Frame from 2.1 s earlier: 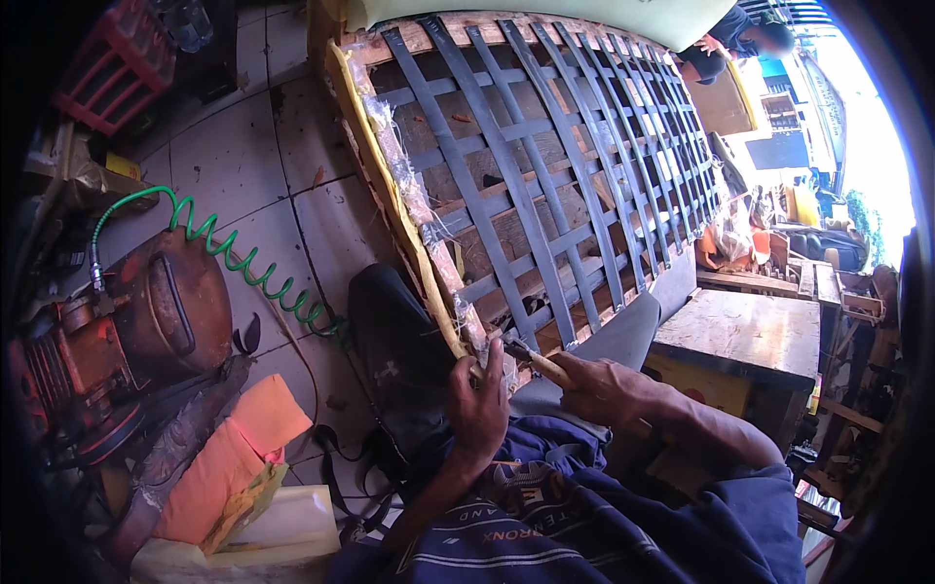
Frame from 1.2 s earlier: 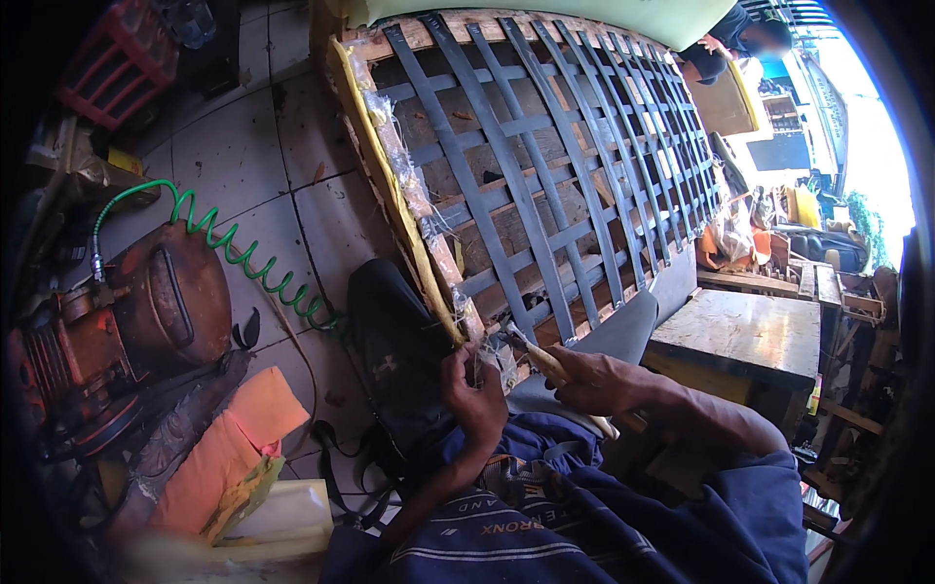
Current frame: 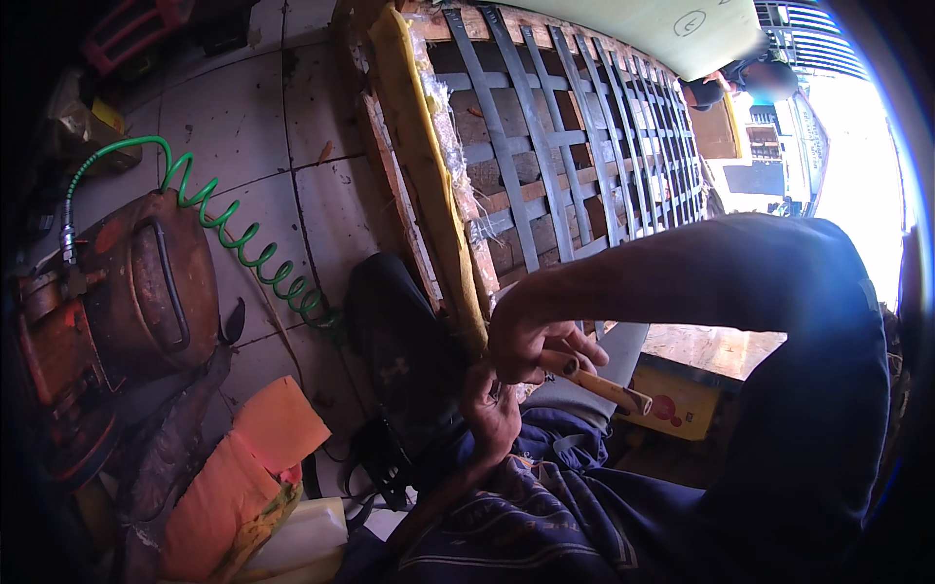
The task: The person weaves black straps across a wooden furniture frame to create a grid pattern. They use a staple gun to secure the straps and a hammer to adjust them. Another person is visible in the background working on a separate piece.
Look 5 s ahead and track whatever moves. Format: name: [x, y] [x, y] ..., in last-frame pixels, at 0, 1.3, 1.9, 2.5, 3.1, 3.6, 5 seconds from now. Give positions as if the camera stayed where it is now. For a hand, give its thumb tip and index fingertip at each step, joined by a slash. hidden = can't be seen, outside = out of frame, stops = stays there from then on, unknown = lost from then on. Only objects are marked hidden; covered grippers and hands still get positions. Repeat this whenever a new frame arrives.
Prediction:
pincers with long tan handles: [579, 375] [535, 378] [590, 348] [544, 394] [557, 392] [575, 363] [589, 367]
left hand: [511, 377]/[505, 364] [502, 387]/[496, 357] [492, 389]/[501, 371] [495, 399]/[502, 390] [510, 371]/[501, 357] [503, 369]/[504, 357] [502, 373]/[505, 369]
right hand: [537, 384]/[540, 370] [547, 402]/[549, 382] [544, 373]/[542, 360] [555, 394]/[543, 377] [573, 419]/[577, 392] [596, 388]/[574, 366] [557, 373]/[571, 364]

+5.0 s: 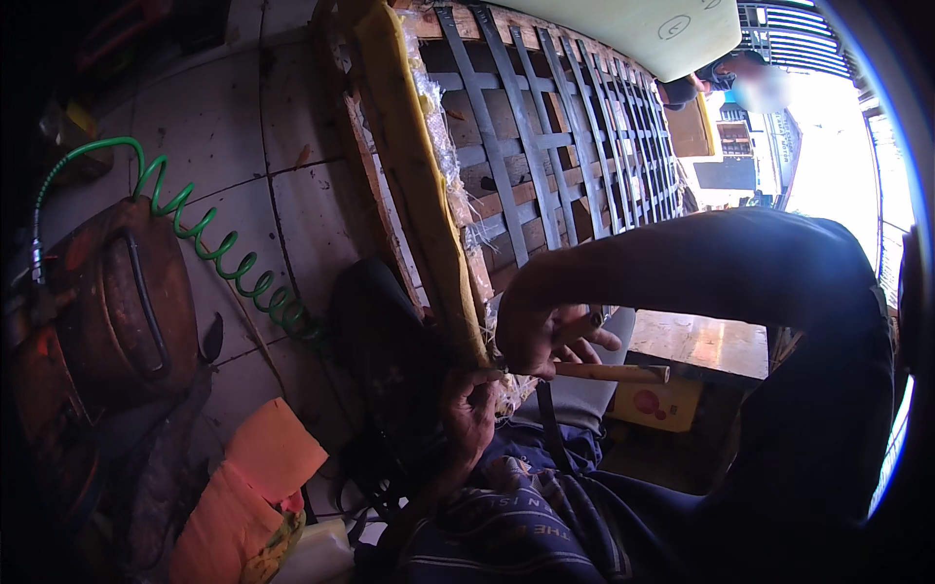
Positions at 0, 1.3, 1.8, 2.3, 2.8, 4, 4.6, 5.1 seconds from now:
pincers with long tan handles: [584, 369] [547, 411] [567, 420] [588, 414] [639, 419] [562, 405] [668, 400] [557, 404]
left hand: [494, 380]/[498, 376] [460, 342]/[460, 334] [479, 304]/[483, 296] [469, 318]/[472, 307] [483, 340]/[491, 324] [446, 360]/[462, 355] [604, 325]/[611, 308] [684, 244]/[681, 237]
right hand: [555, 378]/[565, 367] [489, 416]/[500, 401] [497, 411]/[504, 400] [496, 404]/[501, 395] [549, 433]/[533, 406] [503, 430]/[517, 421] [639, 394]/[639, 389] [495, 417]/[500, 415]

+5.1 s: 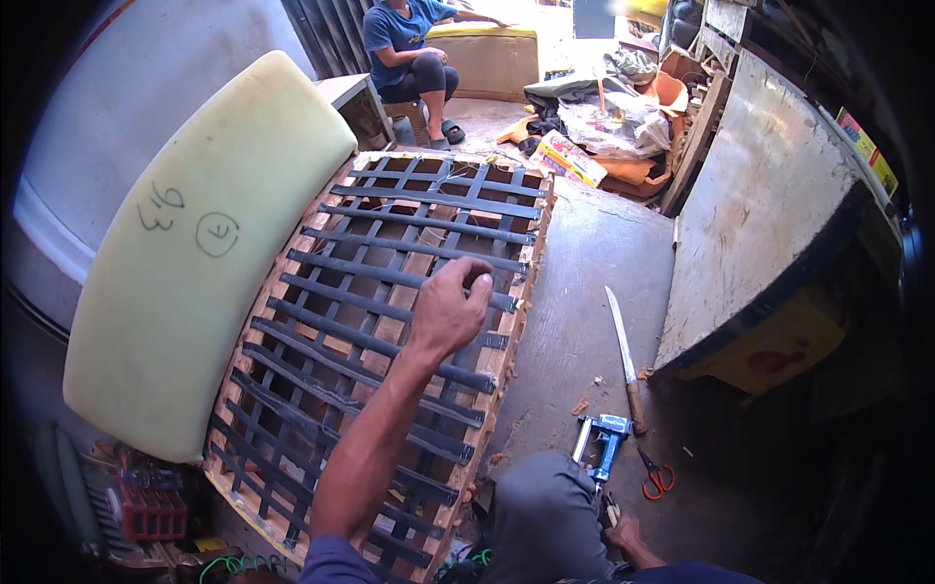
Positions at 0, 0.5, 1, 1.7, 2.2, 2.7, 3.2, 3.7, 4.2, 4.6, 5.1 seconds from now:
long black rubber strap: hidden [494, 207] [502, 181] [453, 199] [484, 240] [565, 215] [484, 142] [413, 341] [452, 367] [467, 229] [473, 173]
left hand: [483, 276]/[482, 267] [505, 204]/[489, 213] [494, 184]/[481, 179] [406, 198]/[384, 174] [544, 144]/[499, 140] [473, 251]/[467, 252] [496, 239]/[475, 245] [307, 539]/[323, 558] [391, 526]/[388, 518] [435, 346]/[431, 332] [475, 313]/[450, 307]
right hand: [607, 531]/[621, 519] [606, 519]/[616, 514] [604, 512]/[614, 508] [613, 480]/[619, 476] [451, 433]/[427, 405] [478, 229]/[475, 230] [481, 201]/[491, 205] [508, 345]/[502, 358] [407, 495]/[383, 492] [455, 275]/[450, 259] [469, 271]/[474, 274]

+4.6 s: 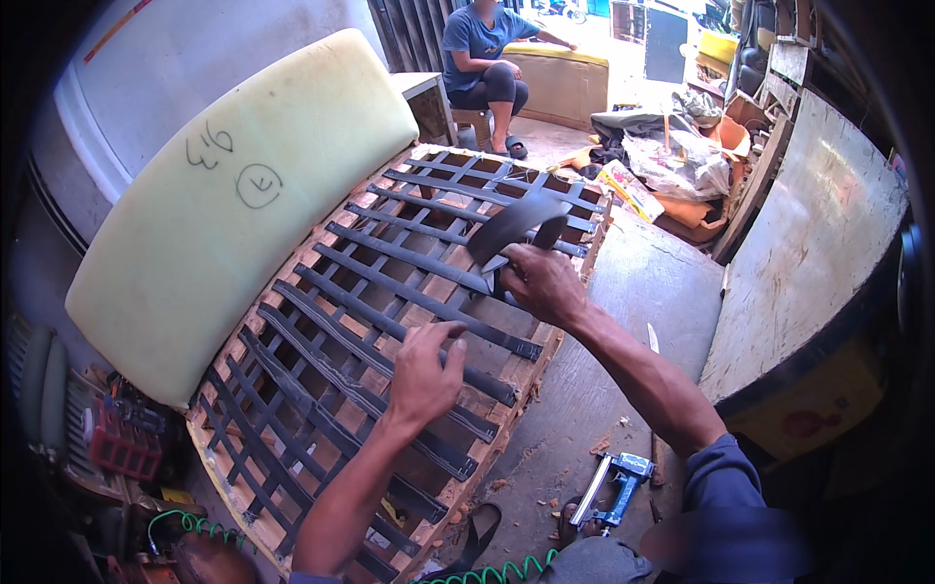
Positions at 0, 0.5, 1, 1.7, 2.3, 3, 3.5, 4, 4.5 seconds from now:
long black rubber strap: [519, 222] [532, 174] [459, 243] [460, 402] [451, 408] [449, 406] [437, 403] [450, 297] [409, 323]
left hand: [460, 342]/[458, 327] [509, 322]/[484, 312] [485, 280]/[492, 303] outside [354, 567]/[358, 570] [331, 578]/[339, 582] [379, 469]/[385, 453] [449, 373]/[438, 360] [443, 387]/[435, 402]
right hand: [497, 269]/[494, 251] [512, 276]/[516, 282] [547, 262]/[544, 257] [421, 496]/[435, 500] [515, 257]/[506, 254] [501, 389]/[501, 384] [400, 488]/[380, 449] [470, 336]/[476, 332] [481, 322]/[485, 312]

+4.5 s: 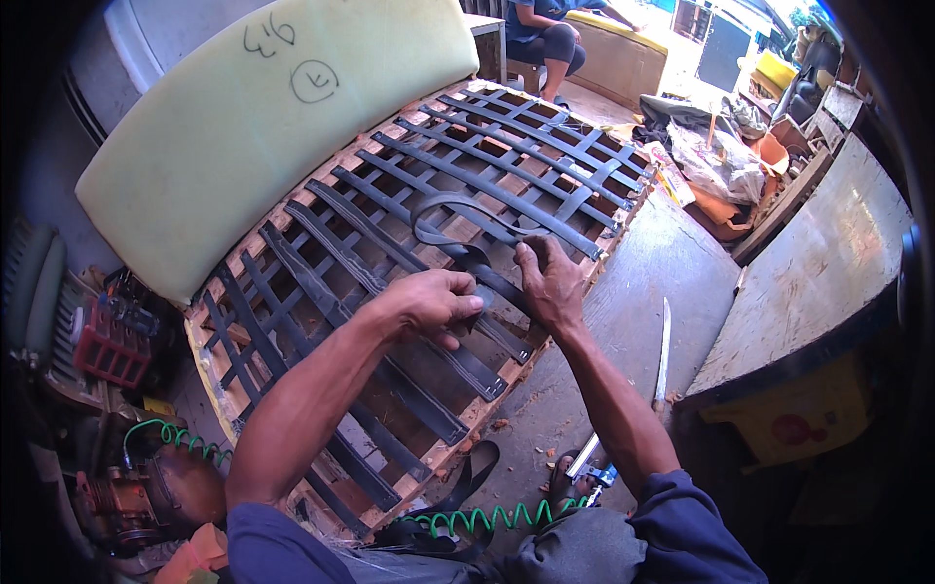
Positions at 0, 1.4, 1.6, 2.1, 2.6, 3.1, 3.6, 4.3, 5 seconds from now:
long black rubber strap: [456, 234] [490, 274] [481, 268] [457, 272] [387, 387] [457, 326] [455, 325] [405, 396] [390, 407]
left hand: [480, 303]/[468, 318] [437, 371]/[427, 355] [454, 368]/[444, 353] [444, 358]/[435, 369] [336, 478]/[322, 481] [354, 460]/[346, 435] [388, 450]/[373, 441] [309, 496]/[297, 482] [347, 507]/[331, 499]
right hand: [526, 247]/[529, 240] [454, 321]/[472, 328] [456, 313]/[468, 327] [454, 317]/[464, 304] [437, 354]/[436, 324] [424, 418]/[439, 412] [400, 419]/[404, 405] [351, 472]/[360, 463] [363, 486]/[355, 471]

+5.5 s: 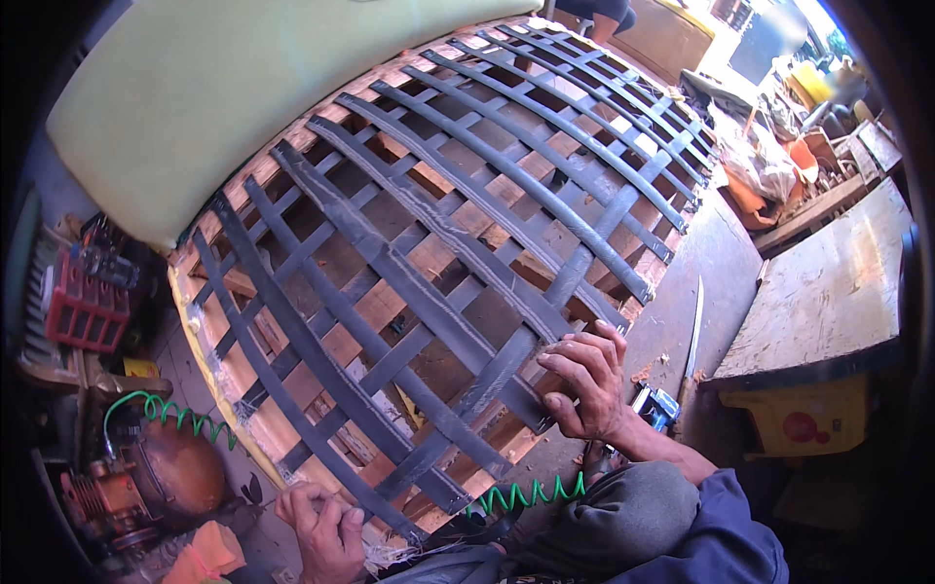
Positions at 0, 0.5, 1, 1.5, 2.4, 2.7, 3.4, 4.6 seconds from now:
pincers with long tan handles: hidden hidden [623, 523] [623, 523] [623, 523] [493, 577] outside outside
long black rubber strap: [570, 274] [584, 224] [621, 293] [574, 379] [574, 379] [574, 379] [568, 341] [536, 417]
left hand: [361, 514]/[342, 513] [373, 525]/[362, 527] [366, 520]/[356, 514] [349, 531]/[375, 493] [399, 534]/[434, 507] [409, 547]/[465, 511] [422, 549]/[476, 517] [425, 524]/[492, 498]
right hand: [545, 396]/[544, 360] [578, 385]/[559, 365] [619, 411]/[627, 390] [567, 531]/[593, 490] [508, 570]/[536, 560] [474, 581]/[512, 574] outside outside

